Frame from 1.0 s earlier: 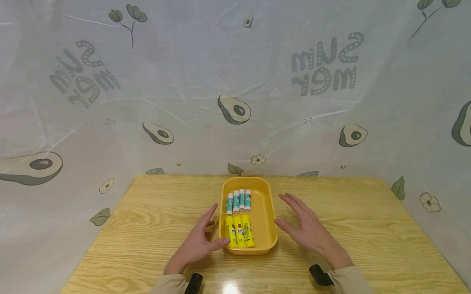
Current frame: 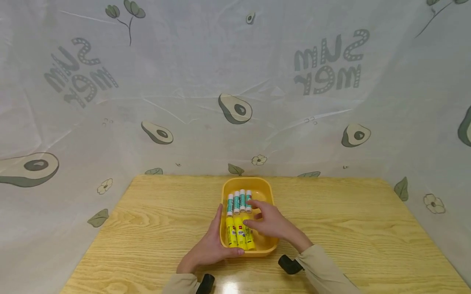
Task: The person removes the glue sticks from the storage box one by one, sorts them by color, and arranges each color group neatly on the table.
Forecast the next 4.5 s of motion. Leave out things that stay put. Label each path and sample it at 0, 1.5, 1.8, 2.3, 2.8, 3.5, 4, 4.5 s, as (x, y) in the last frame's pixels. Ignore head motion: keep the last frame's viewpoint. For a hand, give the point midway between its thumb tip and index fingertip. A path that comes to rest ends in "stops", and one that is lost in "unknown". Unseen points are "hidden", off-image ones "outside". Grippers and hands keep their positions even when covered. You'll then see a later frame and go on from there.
yellow glue stick: (249, 233) (247, 223) (253, 214) (265, 210) (278, 209) (294, 216) (297, 223) (295, 229)
right hand: (249, 214) (248, 215) (255, 206) (268, 200) (282, 199) (297, 207) (299, 213) (295, 220)

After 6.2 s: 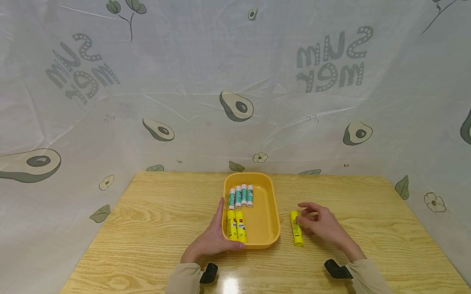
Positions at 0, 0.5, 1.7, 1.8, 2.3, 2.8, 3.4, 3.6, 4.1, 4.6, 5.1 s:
right hand: (300, 212) (297, 200) (263, 198) (261, 199) (251, 203) (244, 209) (240, 217) stops

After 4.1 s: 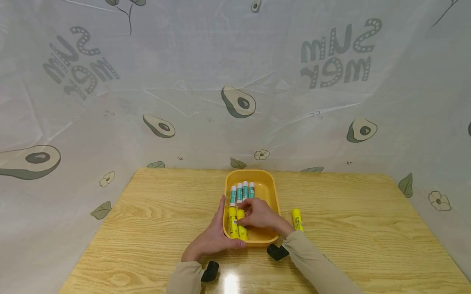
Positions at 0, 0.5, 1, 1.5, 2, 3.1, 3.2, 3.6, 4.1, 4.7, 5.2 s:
yellow glue stick: (242, 225) (243, 225) (243, 225) (241, 221) (243, 215) (270, 207) (273, 207) (280, 209) (290, 209) (309, 216) (316, 221)
right hand: (242, 216) (242, 217) (242, 213) (240, 209) (243, 201) (274, 193) (276, 193) (284, 194) (296, 194) (313, 199) (319, 205)

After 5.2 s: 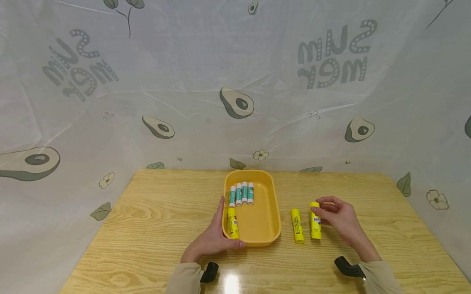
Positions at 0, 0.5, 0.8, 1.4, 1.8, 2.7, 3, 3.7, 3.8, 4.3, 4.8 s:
yellow glue stick: (315, 220) (315, 227) (315, 228) (310, 228) (309, 226) (305, 226) (305, 226) (303, 232) stops
right hand: (318, 205) (313, 210) (312, 213) (313, 215) (312, 216) (309, 215) (309, 215) (311, 203) (308, 201) (288, 199) (270, 200)

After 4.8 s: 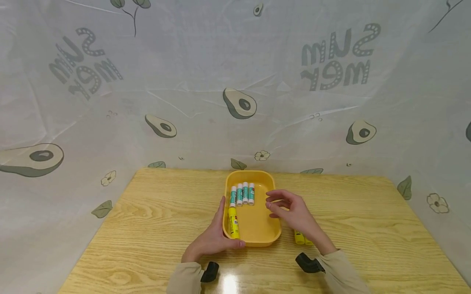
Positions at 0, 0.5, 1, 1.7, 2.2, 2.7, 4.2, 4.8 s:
yellow glue stick: (233, 223) (233, 223) (233, 223) (233, 223) (233, 223) (233, 223) (243, 225) (247, 216)
right hand: (271, 201) (255, 197) (247, 193) (241, 204) (238, 215) (237, 217) (242, 219) (248, 207)

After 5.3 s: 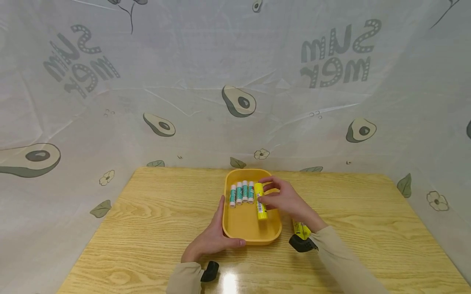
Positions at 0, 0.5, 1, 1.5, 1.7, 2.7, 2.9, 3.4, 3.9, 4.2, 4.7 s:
yellow glue stick: (261, 201) (277, 204) (299, 209) (314, 218) (319, 222) (319, 228) stops
right hand: (262, 191) (280, 192) (301, 197) (316, 206) (320, 210) (319, 217) (319, 217) (319, 215) (320, 215) (321, 214) (321, 207)

